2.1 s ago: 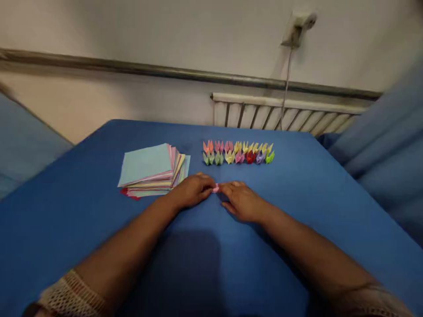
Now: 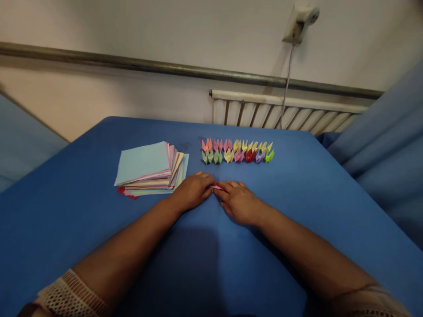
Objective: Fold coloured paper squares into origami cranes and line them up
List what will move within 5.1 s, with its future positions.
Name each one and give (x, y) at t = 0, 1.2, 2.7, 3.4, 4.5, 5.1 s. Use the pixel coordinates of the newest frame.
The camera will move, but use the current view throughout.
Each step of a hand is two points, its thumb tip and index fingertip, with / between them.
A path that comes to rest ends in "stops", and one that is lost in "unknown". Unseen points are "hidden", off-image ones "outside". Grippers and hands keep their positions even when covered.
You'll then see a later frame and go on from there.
pink origami paper crane: (216, 187) (223, 184) (223, 182) (226, 182) (226, 184) (227, 181)
left hand: (215, 189)/(215, 190) (217, 186)/(219, 185) (226, 180)/(217, 178) (226, 181)/(222, 179) (226, 176)/(223, 183) (227, 181)/(225, 178)
right hand: (222, 202)/(213, 190) (222, 204)/(212, 192) (226, 180)/(228, 185) (228, 179)/(231, 184) (227, 180)/(231, 185) (231, 177)/(234, 171)

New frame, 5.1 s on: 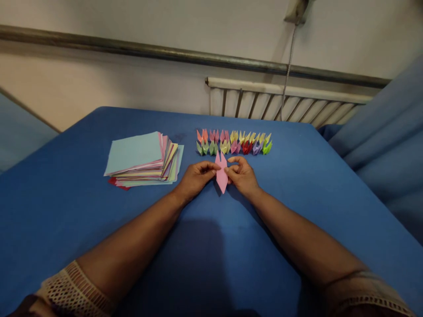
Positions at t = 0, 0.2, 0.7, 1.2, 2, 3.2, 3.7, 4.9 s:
right hand: (225, 168)/(229, 162) (226, 168)/(226, 166) (225, 170)/(223, 167) (222, 170)/(225, 170) (223, 170)/(228, 175) (229, 163)/(228, 173) (223, 169)/(225, 173) (222, 170)/(225, 168)

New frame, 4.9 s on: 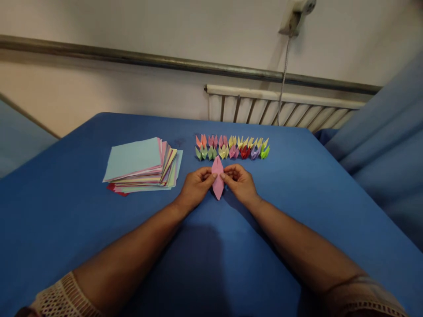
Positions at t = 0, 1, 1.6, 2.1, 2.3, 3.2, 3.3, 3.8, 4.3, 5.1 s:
pink origami paper crane: (217, 178) (220, 178) (219, 167) (219, 169) (220, 170) (220, 173) (219, 173) (219, 172) (220, 175) (225, 186)
left hand: (220, 175)/(219, 176) (216, 175)/(214, 174) (219, 175)/(217, 177) (218, 175)/(212, 172) (220, 175)/(215, 166) (218, 171)/(217, 175) (220, 174)/(216, 177) (222, 177)/(217, 178) (226, 184)/(219, 182) (229, 194)/(219, 192)
right hand: (220, 175)/(224, 174) (223, 175)/(224, 172) (221, 175)/(224, 175) (220, 174)/(224, 169) (222, 174)/(224, 179) (222, 175)/(225, 182) (223, 175)/(225, 182) (222, 174)/(224, 180) (223, 175)/(227, 185) (227, 170)/(226, 182)

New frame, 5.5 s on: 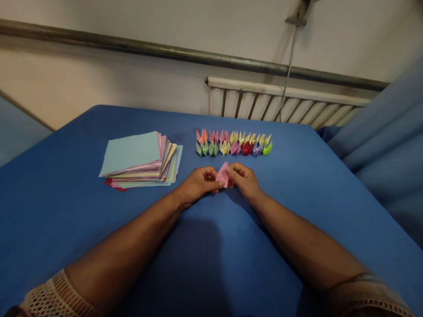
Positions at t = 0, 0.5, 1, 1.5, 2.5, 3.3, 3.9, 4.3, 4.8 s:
pink origami paper crane: (223, 175) (218, 168) (216, 166) (222, 167) (221, 166) (222, 166) (223, 166) (219, 164) (217, 166)
left hand: (227, 185)/(218, 184) (222, 178)/(222, 174) (220, 178)/(220, 175) (227, 179)/(219, 175) (223, 174)/(219, 172) (224, 175)/(219, 167) (224, 174)/(219, 172) (220, 172)/(213, 175) (221, 172)/(219, 171)
right hand: (227, 167)/(227, 176) (229, 167)/(225, 174) (220, 173)/(225, 173) (224, 170)/(225, 174) (225, 171)/(226, 173) (224, 171)/(226, 173) (220, 173)/(227, 176) stops

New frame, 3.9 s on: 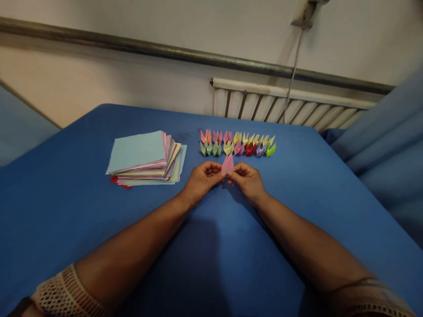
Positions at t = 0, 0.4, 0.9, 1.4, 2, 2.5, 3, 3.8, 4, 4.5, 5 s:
pink origami paper crane: (228, 166) (224, 164) (222, 165) (220, 167) (222, 173) (223, 174) (224, 174) (223, 173) (223, 174) (225, 180) (225, 183)
left hand: (229, 174)/(224, 172) (225, 172)/(218, 174) (226, 172)/(224, 171) (225, 171)/(217, 172) (229, 173)/(223, 171) (230, 177)/(224, 174) (229, 174)/(224, 172) (221, 175)/(222, 173) (221, 176)/(222, 172) (226, 181)/(228, 181) (231, 183)/(225, 186)
right hand: (225, 172)/(232, 176) (225, 172)/(226, 175) (224, 174)/(227, 179) (222, 175)/(225, 182) (230, 170)/(229, 172) (228, 171)/(228, 171) (230, 169)/(232, 171) (231, 173)/(229, 173) (231, 174)/(227, 173) (230, 176)/(227, 178) (226, 180)/(225, 179)

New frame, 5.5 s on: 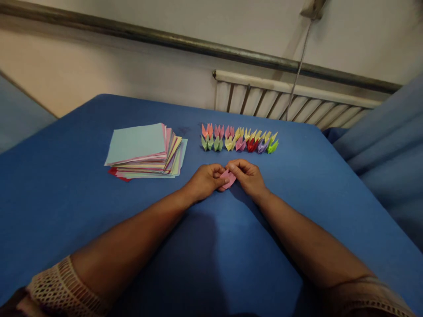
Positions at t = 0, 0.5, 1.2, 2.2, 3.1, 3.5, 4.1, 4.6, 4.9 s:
pink origami paper crane: (227, 179) (223, 173) stops
left hand: (232, 180)/(227, 178) (230, 170)/(225, 170) (226, 169)/(225, 170) (227, 171)/(226, 170) (231, 168)/(227, 171) stops

